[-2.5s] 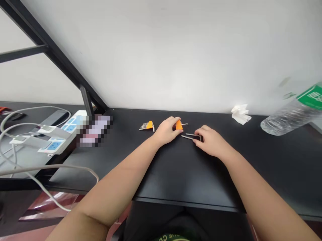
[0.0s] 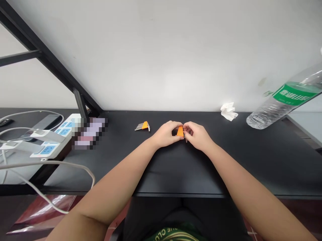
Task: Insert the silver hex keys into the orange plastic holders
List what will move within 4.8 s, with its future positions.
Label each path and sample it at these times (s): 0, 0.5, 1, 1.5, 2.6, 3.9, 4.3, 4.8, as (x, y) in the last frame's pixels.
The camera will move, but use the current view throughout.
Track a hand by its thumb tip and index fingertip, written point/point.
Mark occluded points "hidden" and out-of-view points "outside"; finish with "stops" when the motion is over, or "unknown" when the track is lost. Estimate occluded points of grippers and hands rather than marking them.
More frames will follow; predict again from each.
orange plastic hex key holder: (180, 132) (176, 128) (179, 131) (178, 130) (174, 125) (156, 136) (158, 137) (161, 137)
large silver hex key: (180, 137) (180, 137) (180, 137) (180, 137) (180, 137) (183, 151) (175, 150) (170, 151)
left hand: (182, 137)/(184, 127) (178, 134)/(178, 124) (181, 137)/(183, 127) (180, 136)/(182, 127) (177, 129)/(175, 120) (159, 143)/(158, 132) (161, 143)/(161, 132) (162, 142)/(165, 131)
right hand: (185, 133)/(183, 131) (193, 132)/(189, 131) (186, 132)/(184, 130) (187, 130)/(185, 128) (189, 135)/(186, 136) (187, 140)/(184, 141) (181, 145)/(179, 145) (176, 145)/(175, 146)

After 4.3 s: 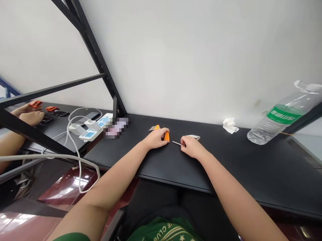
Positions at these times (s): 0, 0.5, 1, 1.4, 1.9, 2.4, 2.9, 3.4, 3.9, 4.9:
orange plastic hex key holder: (167, 137) (169, 137) (170, 137) (172, 135) (172, 135) (167, 134) (168, 135) (170, 138) (175, 140) (169, 137)
silver hex key: hidden hidden hidden hidden hidden (185, 138) (181, 141) (175, 141) hidden hidden
left hand: (168, 142)/(170, 133) (169, 142)/(172, 133) (171, 142)/(173, 133) (172, 139)/(174, 131) (173, 139)/(174, 131) (169, 137)/(168, 129) (169, 139)/(172, 130) (170, 141)/(173, 132) (172, 143)/(177, 139) (170, 141)/(171, 133)
right hand: (184, 146)/(182, 146) (180, 146)/(179, 146) (178, 142)/(176, 144) (176, 140)/(177, 139) (178, 140)/(178, 139) (188, 140)/(188, 141) (184, 142)/(184, 143) (178, 140)/(175, 142) (172, 141)/(172, 137) (190, 140)/(187, 140)

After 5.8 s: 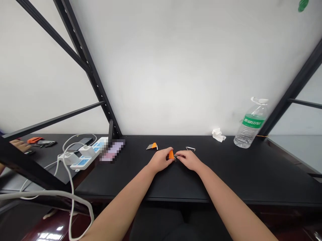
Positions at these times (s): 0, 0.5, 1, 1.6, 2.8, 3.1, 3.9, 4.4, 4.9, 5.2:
silver hex key: (191, 148) (191, 148) (191, 148) (187, 150) (180, 152) (179, 153) (179, 153) (180, 153) hidden hidden
right hand: (178, 157)/(174, 157) (179, 155)/(176, 157) (178, 156)/(175, 153) (184, 151)/(184, 153) (184, 152)/(182, 154) (183, 153)/(180, 156) (184, 153)/(180, 155) (183, 151)/(183, 151) (196, 151)/(194, 153) (195, 151)/(193, 154)

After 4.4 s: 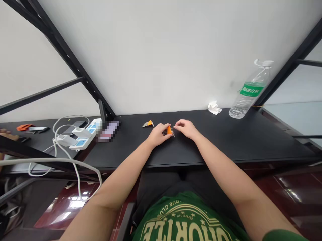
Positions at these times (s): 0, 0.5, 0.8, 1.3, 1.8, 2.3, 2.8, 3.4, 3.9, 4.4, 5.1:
thin silver hex key: hidden (184, 124) (183, 124) (183, 125) (176, 128) (173, 129) (172, 129) (174, 129) hidden hidden hidden
small silver hex key: hidden hidden hidden hidden hidden hidden hidden hidden hidden (179, 129) (173, 129)
right hand: (176, 126)/(176, 126) (189, 125)/(187, 128) (188, 126)/(186, 128) (186, 127)/(186, 129) (181, 131)/(180, 132) (178, 128)/(175, 131) (177, 128)/(173, 131) (171, 127)/(172, 129) (180, 124)/(181, 127) (181, 132)/(181, 132) (176, 128)/(173, 130)

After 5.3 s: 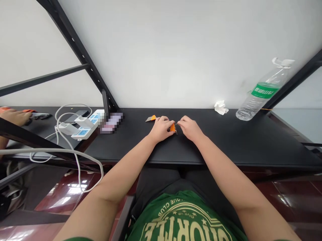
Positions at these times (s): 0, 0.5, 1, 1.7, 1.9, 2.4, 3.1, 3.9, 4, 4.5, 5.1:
orange plastic hex key holder: (173, 128) (175, 128) (171, 126) (173, 128) (173, 128) (172, 128) (172, 128) (178, 129) (177, 129) (183, 118) (185, 116)
orange plastic hex key holder: (153, 118) (153, 118) (153, 118) (153, 118) (153, 118) (153, 118) (153, 118) (153, 118) (153, 118) (153, 117) (162, 121)
small silver hex key: hidden hidden (190, 120) (178, 125) (178, 125) (178, 125) (177, 124) (179, 124) hidden hidden hidden
bunch of silver hex keys: (149, 119) (149, 119) (149, 119) (149, 119) (149, 119) (149, 119) (149, 119) (149, 119) (149, 119) (156, 121) (165, 124)
left hand: (173, 131)/(176, 124) (176, 131)/(178, 124) (172, 131)/(174, 121) (173, 133)/(176, 123) (173, 132)/(176, 123) (173, 132)/(176, 123) (173, 132)/(176, 124) (180, 133)/(180, 125) (179, 133)/(179, 125) (154, 118)/(154, 111) (165, 126)/(164, 119)
right hand: (180, 124)/(177, 126) (176, 123)/(177, 124) (191, 122)/(192, 122) (181, 128)/(180, 129) (182, 128)/(181, 129) (182, 126)/(181, 128) (182, 125)/(180, 128) (177, 122)/(179, 125) (175, 125)/(177, 125) (184, 119)/(183, 118) (170, 124)/(170, 119)

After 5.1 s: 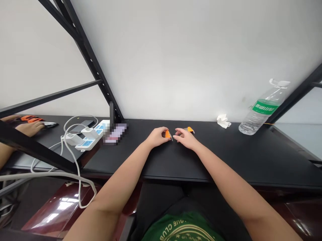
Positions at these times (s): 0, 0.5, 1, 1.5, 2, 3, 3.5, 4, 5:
orange plastic hex key holder: (167, 134) (174, 136) (173, 135) (174, 135) (174, 135) (169, 135) stops
bunch of silver hex keys: (170, 137) (170, 137) (177, 137) (178, 136) (179, 135) (185, 140) (187, 141) (186, 141) (180, 145)
left hand: (169, 139)/(169, 131) (176, 142)/(176, 133) (175, 141)/(175, 132) (176, 140)/(176, 133) (177, 140)/(175, 134) (172, 140)/(170, 136) stops
right hand: (175, 137)/(175, 131) (175, 139)/(176, 141) (176, 135)/(177, 140) (177, 131)/(179, 137) (178, 129)/(180, 136) (185, 131)/(190, 138) (187, 134)/(192, 140) (192, 142)/(185, 138) (190, 142)/(190, 143)

